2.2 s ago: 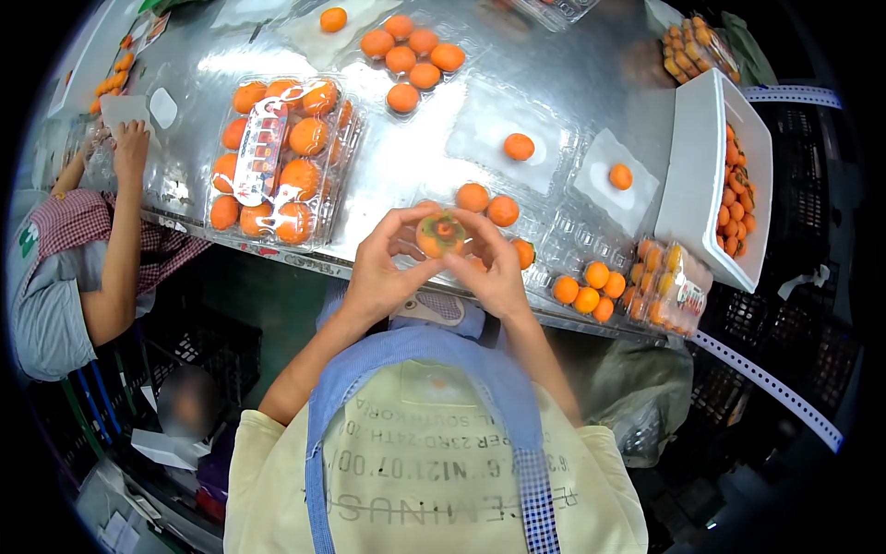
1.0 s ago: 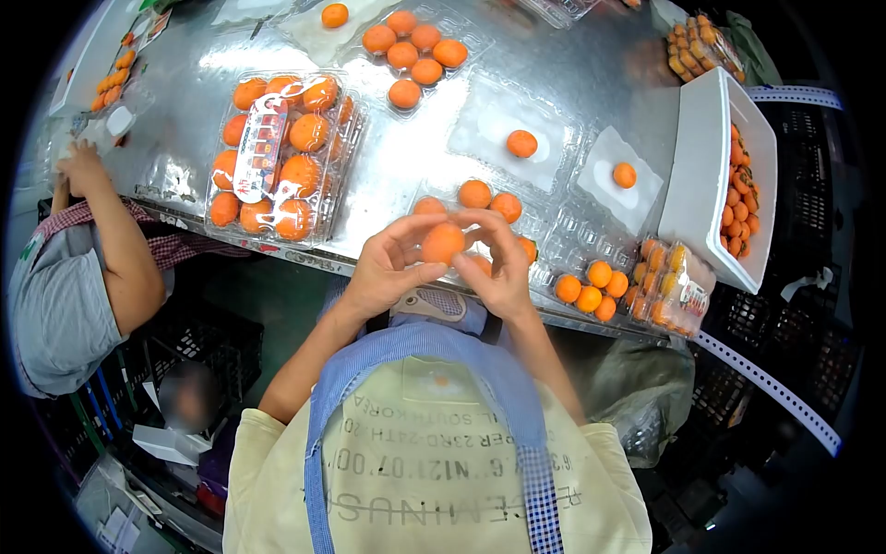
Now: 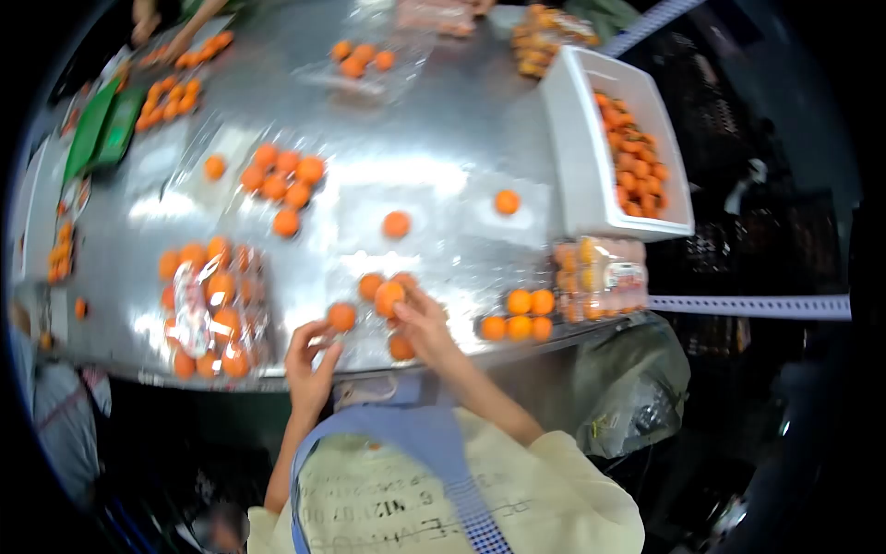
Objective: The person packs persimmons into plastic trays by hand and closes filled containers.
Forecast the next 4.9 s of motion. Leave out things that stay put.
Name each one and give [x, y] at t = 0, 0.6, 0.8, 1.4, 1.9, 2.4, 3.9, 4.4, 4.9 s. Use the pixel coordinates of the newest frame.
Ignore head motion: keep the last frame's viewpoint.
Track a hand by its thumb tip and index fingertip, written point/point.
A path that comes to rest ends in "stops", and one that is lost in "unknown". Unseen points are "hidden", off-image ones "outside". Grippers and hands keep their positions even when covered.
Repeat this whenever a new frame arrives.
orange persimmon: [390, 298] [659, 106] hidden hidden hidden hidden hidden hidden hidden
left hand: [339, 348]/[325, 322] [333, 334]/[327, 323] [314, 331]/[312, 323] [266, 327]/[286, 349] [314, 340]/[298, 310] [336, 343]/[315, 305] [343, 349]/[318, 318] [341, 346]/[319, 318] [340, 346]/[325, 322]
right hand: [396, 302]/[391, 282] [642, 129]/[631, 119] [542, 172]/[538, 161] [338, 327]/[328, 304] [335, 318]/[330, 295] [342, 325]/[336, 302] [336, 341]/[332, 309] stops

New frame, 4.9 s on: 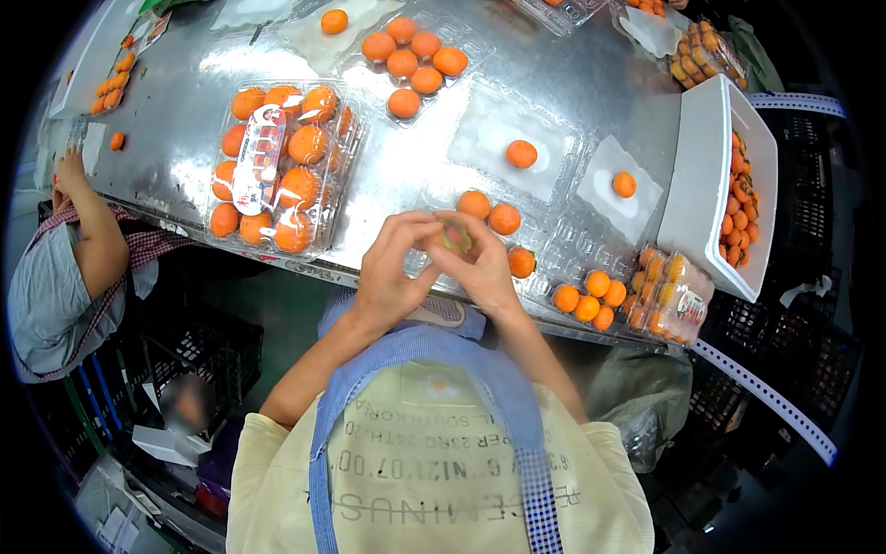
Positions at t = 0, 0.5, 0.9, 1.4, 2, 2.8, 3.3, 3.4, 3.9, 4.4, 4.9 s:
orange persimmon: [450, 237] [481, 230] [517, 227] [736, 199] hidden hidden hidden hidden hidden hidden hidden
orange persimmon: [504, 219] [504, 219] [504, 219] [504, 219] [504, 219] [502, 220] [522, 216] [524, 219] [555, 234] [774, 178] hidden
left hand: [438, 259]/[438, 226] [440, 256]/[431, 214] [432, 246]/[428, 218] [433, 243]/[434, 222] [432, 247]/[427, 247] [433, 246]/[432, 254] [441, 251]/[438, 260] [445, 253]/[442, 261] [439, 250]/[436, 258] [437, 247]/[435, 253] [433, 248]/[430, 253]
right hand: [433, 252]/[438, 212] [508, 220]/[468, 206] [528, 214]/[503, 221] [751, 208]/[746, 193] [540, 217]/[547, 195] [504, 236]/[507, 210] [523, 231]/[530, 200] [528, 233]/[533, 201] [574, 233]/[557, 217] [542, 204]/[551, 177] [476, 222]/[482, 193]

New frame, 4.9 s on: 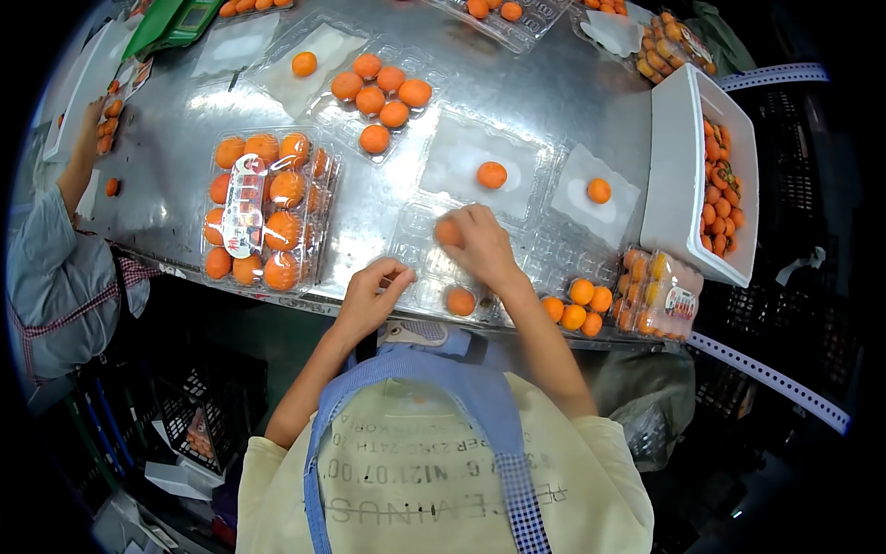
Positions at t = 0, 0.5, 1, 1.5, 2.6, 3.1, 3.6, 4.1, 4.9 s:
orange persimmon: [450, 231] [467, 248] [451, 265] [730, 187] hidden hidden hidden hidden hidden
orange persimmon: [498, 280] [498, 280] [498, 280] [498, 280] [471, 276] [456, 272] [447, 261] [451, 260] [727, 205]
left hand: [410, 275]/[408, 280] [441, 280]/[433, 226] [448, 289]/[450, 243] [407, 263]/[400, 229] [470, 298]/[483, 251] [445, 266]/[468, 265] [437, 251]/[463, 255] [433, 247]/[468, 264] [393, 242]/[403, 243]
right hand: [451, 246]/[453, 218] [486, 242]/[462, 232] [461, 275]/[451, 248] [707, 217]/[696, 197] [495, 285]/[476, 273] [468, 303]/[471, 247] [453, 291]/[469, 238] [454, 285]/[459, 242] [727, 216]/[718, 201]

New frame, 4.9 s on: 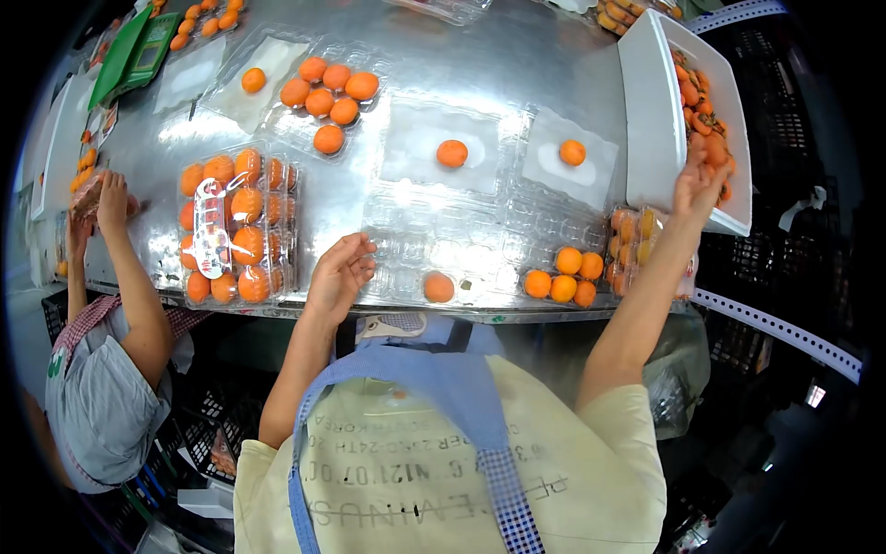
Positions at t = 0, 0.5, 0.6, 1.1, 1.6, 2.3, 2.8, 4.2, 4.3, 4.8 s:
orange persimmon: [438, 287] [437, 287] [436, 289] [439, 281] [440, 285] [397, 266] [411, 259] hidden hidden hidden
orange persimmon: [451, 154] [451, 154] [451, 154] [451, 154] [451, 154] [451, 154] [451, 154] [451, 190] [451, 195] [544, 216]
left hand: [353, 239]/[365, 238] [363, 243]/[371, 244] [364, 242]/[372, 243] [366, 247]/[374, 245] [381, 253]/[390, 254] [400, 278]/[397, 241] [415, 288]/[403, 237] [390, 169]/[376, 168] [387, 170]/[372, 170] [368, 172]/[346, 167]
right hand: [713, 160]/[702, 146] [450, 310]/[435, 281] [446, 310]/[431, 281] [450, 290]/[446, 268] [450, 296]/[444, 261] [418, 287]/[420, 241] [415, 268]/[410, 238] [445, 216]/[456, 173] [446, 211]/[457, 170] [583, 202]/[547, 191]

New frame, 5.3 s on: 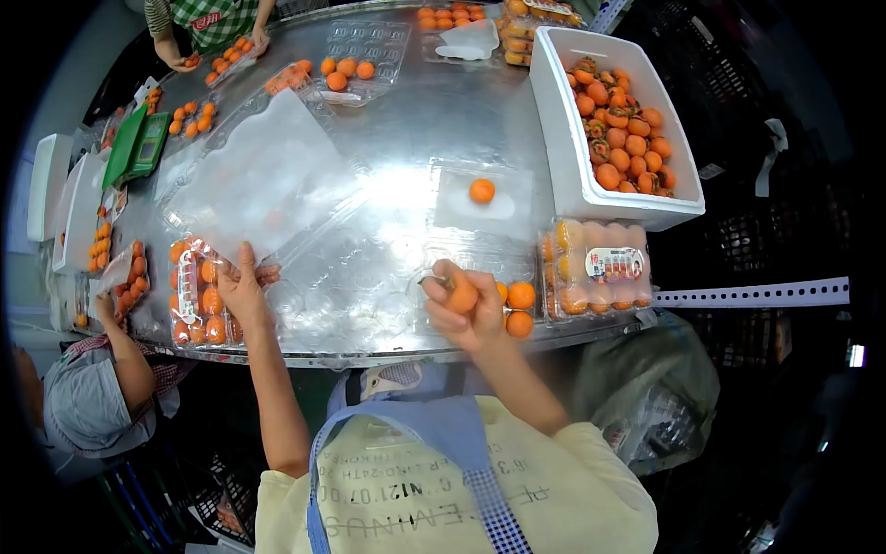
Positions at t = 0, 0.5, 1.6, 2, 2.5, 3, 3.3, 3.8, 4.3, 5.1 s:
orange persimmon: [458, 292] [482, 335] hidden hidden hidden hidden hidden hidden hidden hidden
clear clamshell container with white liner: [298, 229] [305, 215] [491, 428] [585, 479] [697, 477] [685, 455] [657, 429] [662, 421] [655, 436] [655, 436]
labelled clamshell box of persimmons: hidden hidden hidden [596, 523] [596, 523] [596, 523] [596, 523] [596, 523] [596, 523] [629, 521]
left hand: [245, 244]/[240, 245] [245, 240]/[247, 242] [414, 410]/[428, 393] [497, 487]/[531, 479] [632, 469]/[633, 439] [615, 492]/[625, 464] [603, 476]/[603, 473] [607, 490]/[610, 485] [632, 481]/[648, 469] [637, 450]/[640, 446]
right hand: [473, 270]/[444, 274] [479, 320]/[470, 329] [530, 458]/[498, 408] [579, 488]/[580, 467] [678, 502]/[692, 493] [658, 465]/[661, 457] [633, 441]/[636, 436] [627, 422]/[629, 419] [634, 505]/[640, 502] [623, 457]/[621, 451]

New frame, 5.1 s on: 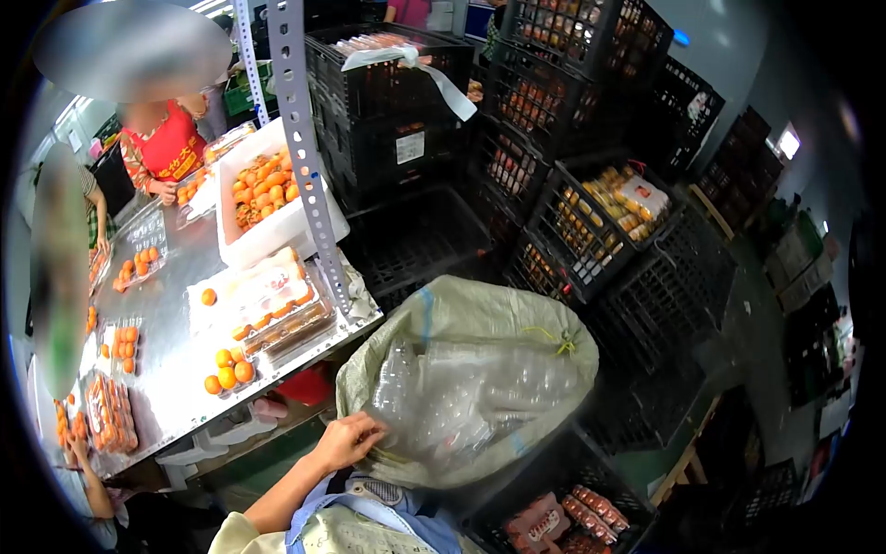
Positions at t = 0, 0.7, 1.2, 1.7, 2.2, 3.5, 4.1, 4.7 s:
labelled clamshell box of persimmons: [537, 524] [507, 538] [335, 553] [175, 421] [127, 364] [153, 383] [156, 356] [166, 381]
left hand: [379, 437]/[383, 431] [332, 436]/[336, 429] [243, 463]/[246, 452] [165, 448]/[175, 428] [124, 393]/[115, 378] [144, 422]/[146, 411] [143, 399]/[155, 402] [150, 414]/[154, 410]
right hand: [449, 455]/[459, 450] [489, 435]/[499, 422] [336, 491]/[362, 464] [189, 443]/[195, 420] [162, 382]/[164, 375] [153, 415]/[141, 394] [152, 348]/[158, 346] [140, 428]/[144, 422]

